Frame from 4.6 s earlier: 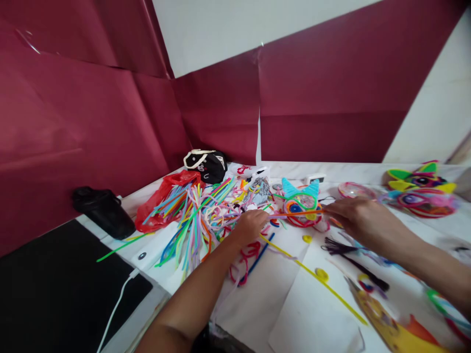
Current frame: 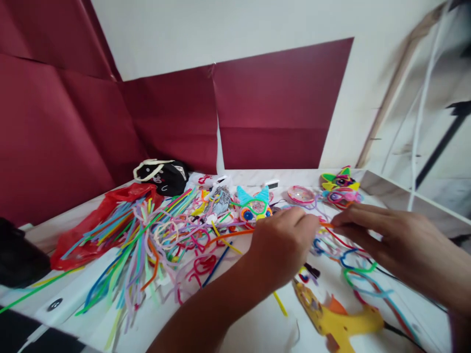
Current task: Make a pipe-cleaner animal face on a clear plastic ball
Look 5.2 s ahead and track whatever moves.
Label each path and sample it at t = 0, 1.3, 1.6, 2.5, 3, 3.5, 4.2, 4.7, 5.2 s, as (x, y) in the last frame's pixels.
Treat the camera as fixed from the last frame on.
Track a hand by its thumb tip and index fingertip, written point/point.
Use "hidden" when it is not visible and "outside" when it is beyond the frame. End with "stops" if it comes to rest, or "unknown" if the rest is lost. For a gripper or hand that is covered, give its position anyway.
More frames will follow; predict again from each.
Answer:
orange pipe cleaner: (249, 232) (317, 213) (317, 215) (310, 202) (313, 216) (316, 223) (312, 214) (283, 280) (275, 293)
left hand: (310, 226)/(310, 234) (312, 217)/(310, 222) (311, 217)/(310, 221) (300, 207)/(300, 213) (308, 217)/(306, 222) (312, 222)/(308, 230) (306, 215)/(312, 217) (311, 219)/(317, 218) (308, 220)/(316, 215)
right hand: (339, 229)/(335, 233) (333, 219)/(327, 223) (330, 221)/(329, 232) (311, 215)/(311, 217) (322, 221)/(318, 222) (322, 227)/(316, 232) (317, 221)/(325, 231) (318, 226)/(322, 227) (315, 226)/(318, 227)

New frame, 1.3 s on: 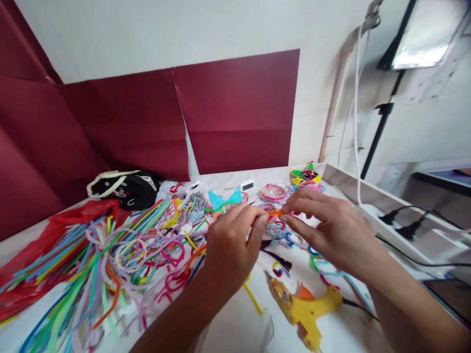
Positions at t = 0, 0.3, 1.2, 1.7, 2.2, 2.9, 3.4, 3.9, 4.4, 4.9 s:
orange pipe cleaner: (272, 213) (272, 214) (264, 203) (269, 216) (274, 222) (270, 214) (240, 285) (231, 301) (270, 216) (223, 298)
left hand: (266, 217)/(266, 222) (266, 217)/(266, 221) (255, 209)/(256, 215) (264, 217)/(264, 222) (269, 222)/(268, 229) (263, 216)/(269, 217) (267, 219)/(272, 217) (264, 221)/(270, 215) (264, 219)/(269, 217) (266, 219)/(268, 220)
right hand: (286, 216)/(282, 221) (284, 219)/(283, 228) (264, 215)/(266, 217) (277, 219)/(274, 221) (280, 224)/(275, 230) (274, 220)/(282, 228) (270, 225)/(276, 225) (269, 225)/(273, 226) (271, 226)/(274, 227) (272, 216)/(276, 222)

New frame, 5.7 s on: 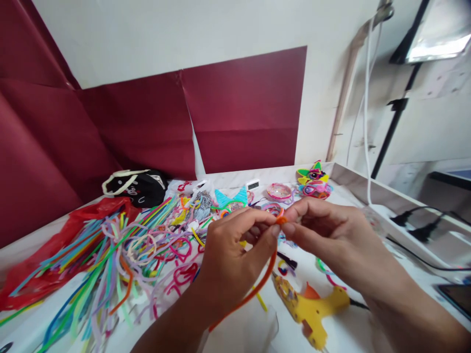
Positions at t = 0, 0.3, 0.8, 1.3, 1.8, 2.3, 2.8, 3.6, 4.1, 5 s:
orange pipe cleaner: (263, 280) (266, 278) (280, 218) (270, 274) (270, 272) (274, 207) (271, 212) (276, 224) (274, 211) (269, 206)
left hand: (280, 229)/(282, 227) (281, 228)/(280, 226) (276, 228)/(286, 220) (270, 221)/(274, 217) (268, 219)/(274, 214) (270, 213)/(271, 214) (266, 212)/(269, 216) (275, 219)/(275, 224) (267, 213)/(268, 215) (263, 210)/(265, 214)
right hand: (279, 226)/(283, 229) (277, 224)/(283, 231) (276, 225)/(284, 234) (269, 224)/(275, 227) (272, 214)/(275, 222) (276, 210)/(274, 219) (271, 216)/(272, 216) (279, 229)/(283, 238) (275, 217)/(280, 224) (270, 210)/(268, 215)

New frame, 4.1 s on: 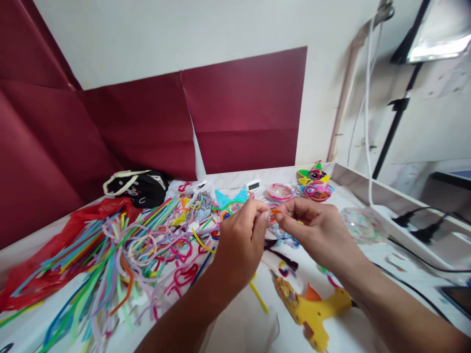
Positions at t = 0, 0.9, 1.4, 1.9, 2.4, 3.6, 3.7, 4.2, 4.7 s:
orange pipe cleaner: (274, 212) (270, 207) (198, 255) (274, 208) (274, 207) (273, 207) (274, 207) (269, 210) (269, 210)
right hand: (276, 218)/(281, 225) (270, 211)/(269, 215) (280, 221)/(277, 228) (278, 212)/(278, 218) (273, 211)/(273, 214) (276, 211)/(276, 217) (276, 212)/(276, 215) (275, 215)/(270, 215) (274, 213)/(274, 218)

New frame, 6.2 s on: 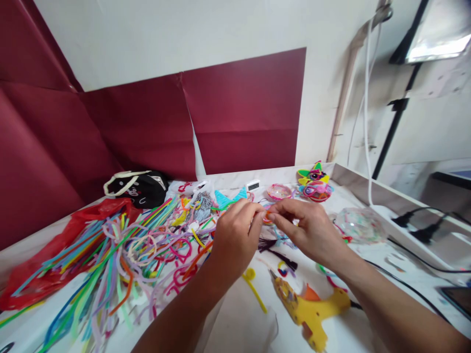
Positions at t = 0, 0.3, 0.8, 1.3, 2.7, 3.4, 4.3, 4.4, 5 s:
orange pipe cleaner: (268, 211) (269, 207) (260, 204) (266, 209) (265, 209) (252, 211) (235, 236) (234, 236) (257, 221)
left hand: (263, 211)/(266, 216) (264, 208)/(266, 214) (259, 207)/(263, 208) (261, 212)/(263, 213) (257, 210)/(260, 210) (260, 208)/(263, 214) (242, 193)/(241, 194) (241, 192)/(239, 194) (260, 201)/(258, 205)
right hand: (271, 215)/(270, 222) (271, 211)/(269, 215) (269, 206)/(271, 209) (273, 214)/(269, 216) (271, 214)/(269, 217) (269, 211)/(269, 214) (239, 256)/(238, 252) (234, 269)/(235, 268) (251, 235)/(264, 247)

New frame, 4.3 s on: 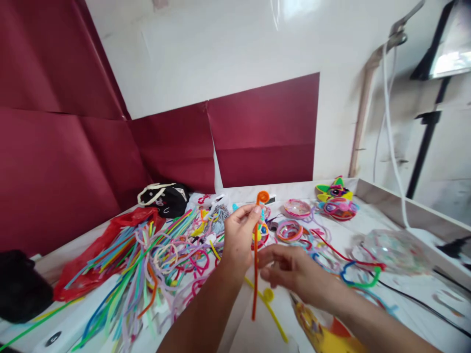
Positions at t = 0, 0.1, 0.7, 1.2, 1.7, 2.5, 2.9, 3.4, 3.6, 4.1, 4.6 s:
orange pipe cleaner: (256, 250) (255, 250) (278, 236) (263, 215) (254, 206) (257, 198) (255, 198) (247, 192) (247, 189) (263, 183) (241, 188)
left hand: (262, 208)/(261, 209) (262, 207)/(259, 209) (280, 216)/(278, 221) (266, 208)/(263, 214) (274, 207)/(270, 212) (293, 199)/(293, 211) (292, 202)/(294, 212) (289, 203)/(289, 210) (293, 207)/(292, 214) (303, 215)/(303, 228) (285, 202)/(284, 212)
right hand: (260, 271)/(258, 267) (255, 283)/(255, 283) (273, 249)/(285, 264) (285, 239)/(275, 234) (303, 216)/(294, 211) (315, 207)/(309, 203) (315, 205)/(306, 204) (312, 210)/(306, 216) (312, 215)/(308, 225) (318, 224)/(319, 240) (302, 213)/(297, 210)

